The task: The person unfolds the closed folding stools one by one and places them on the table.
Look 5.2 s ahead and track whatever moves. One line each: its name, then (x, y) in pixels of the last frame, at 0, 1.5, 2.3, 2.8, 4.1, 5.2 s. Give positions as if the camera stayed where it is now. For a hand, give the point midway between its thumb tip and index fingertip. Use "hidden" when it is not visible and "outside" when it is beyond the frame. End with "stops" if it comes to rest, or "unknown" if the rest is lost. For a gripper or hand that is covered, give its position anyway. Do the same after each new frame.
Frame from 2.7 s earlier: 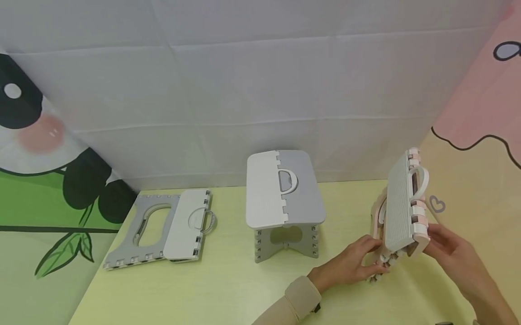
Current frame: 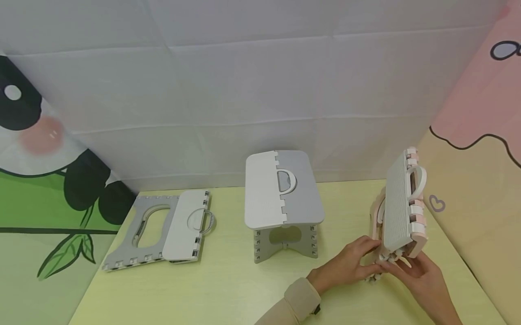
left hand: (375, 255) (371, 254) (369, 255) (366, 254) (359, 251) (355, 249)
right hand: (380, 251) (387, 252) (393, 254) (394, 258) (407, 259) (412, 261)

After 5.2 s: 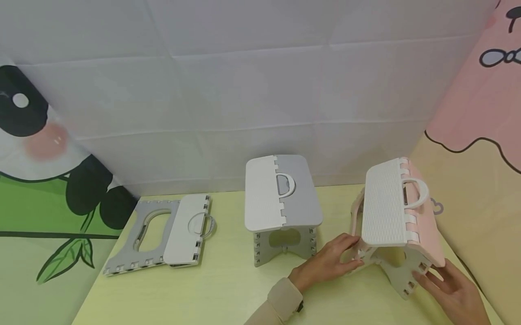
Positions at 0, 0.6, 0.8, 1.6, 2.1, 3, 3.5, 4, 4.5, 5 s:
left hand: (354, 251) (352, 249) (351, 249) (352, 248) (354, 248) (352, 236) (358, 235) (367, 235) (374, 236) (381, 237)
right hand: (410, 262) (412, 263) (413, 262) (413, 263) (411, 261) (418, 259) (425, 257) (435, 253) (432, 251) (420, 249)

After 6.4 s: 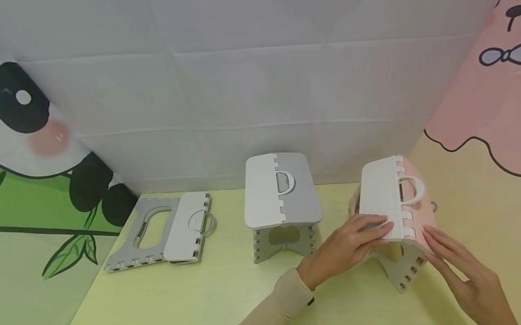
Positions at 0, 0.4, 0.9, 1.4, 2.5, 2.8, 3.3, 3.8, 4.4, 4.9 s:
right hand: (421, 250) (421, 251) (422, 250) (423, 252) (422, 248) (422, 249) (418, 248) (418, 248) (416, 246) (408, 246)

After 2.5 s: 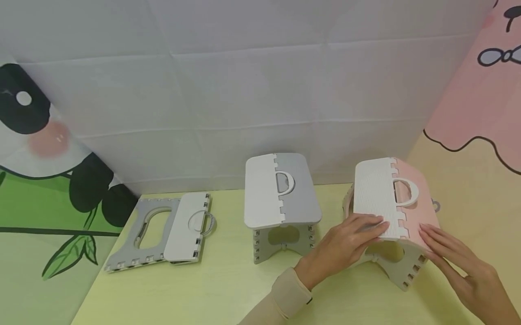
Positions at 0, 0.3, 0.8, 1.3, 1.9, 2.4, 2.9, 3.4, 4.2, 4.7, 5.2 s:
left hand: (374, 232) (374, 232) (372, 232) (372, 231) (372, 231) (367, 233) (356, 232) (346, 235) (332, 246) (320, 250) (310, 253)
right hand: (420, 248) (420, 249) (416, 247) (415, 248) (413, 245) (406, 245) (402, 248) (389, 251) (367, 263) (352, 265) (343, 265)

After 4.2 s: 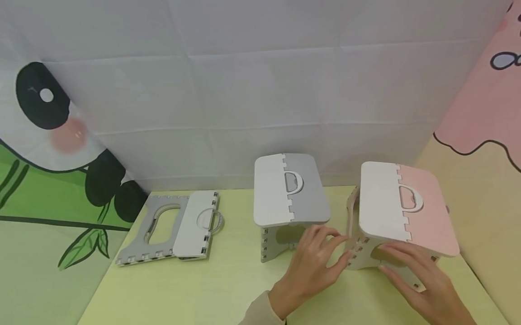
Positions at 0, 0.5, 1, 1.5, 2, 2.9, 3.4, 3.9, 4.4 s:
left hand: (340, 245) (328, 249) (318, 253) (308, 255) (296, 255) (280, 255) (269, 257) (258, 255) (249, 253)
right hand: (376, 262) (361, 264) (351, 265) (343, 266) (334, 266) (315, 263) (306, 263) (295, 262) (285, 261)

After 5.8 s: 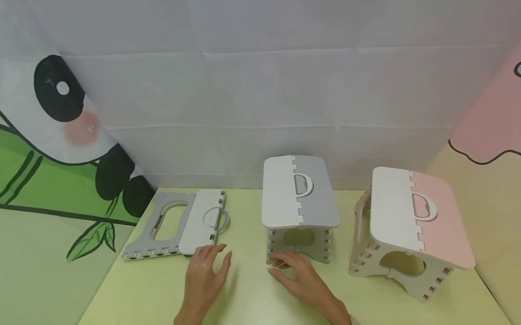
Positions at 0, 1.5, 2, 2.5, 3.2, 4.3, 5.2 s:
left hand: (221, 250) (195, 246) (189, 244) (185, 244) (183, 241) (178, 235) (173, 233)
right hand: (261, 264) (239, 258) (235, 256) (229, 250) (227, 243) (226, 237) (224, 231)

